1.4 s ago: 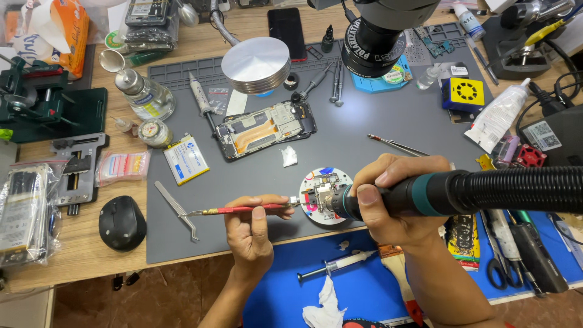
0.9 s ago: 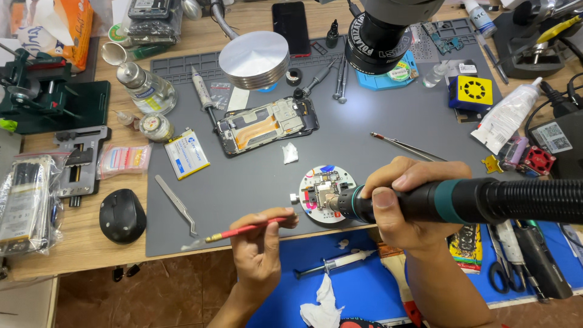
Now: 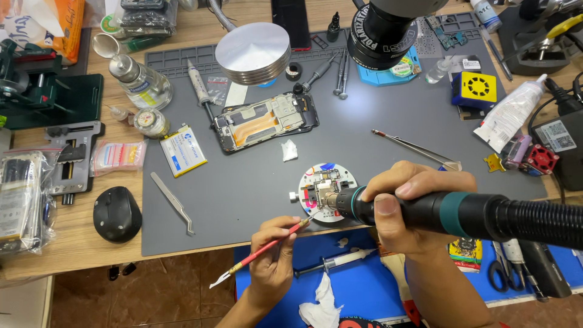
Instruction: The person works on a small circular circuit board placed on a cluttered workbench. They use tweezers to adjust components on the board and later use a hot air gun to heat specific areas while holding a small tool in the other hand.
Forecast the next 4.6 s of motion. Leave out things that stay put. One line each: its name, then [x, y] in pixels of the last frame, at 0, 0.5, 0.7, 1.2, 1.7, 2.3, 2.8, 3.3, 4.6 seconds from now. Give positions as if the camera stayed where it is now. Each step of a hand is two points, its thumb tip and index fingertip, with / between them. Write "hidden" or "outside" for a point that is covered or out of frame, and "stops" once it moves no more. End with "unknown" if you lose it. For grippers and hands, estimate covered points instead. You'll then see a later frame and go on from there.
black and teal hot air gun: [433, 211] [432, 212] [434, 210] [432, 208] [426, 204] [433, 200] [427, 196] [434, 187] [433, 197]
right hand: [383, 194]/[414, 186] [381, 194]/[412, 187] [384, 192]/[416, 186] [383, 191]/[413, 184] [378, 187]/[410, 179] [384, 182]/[414, 175] [378, 182]/[407, 174] [387, 173]/[418, 166] [383, 184]/[413, 176]

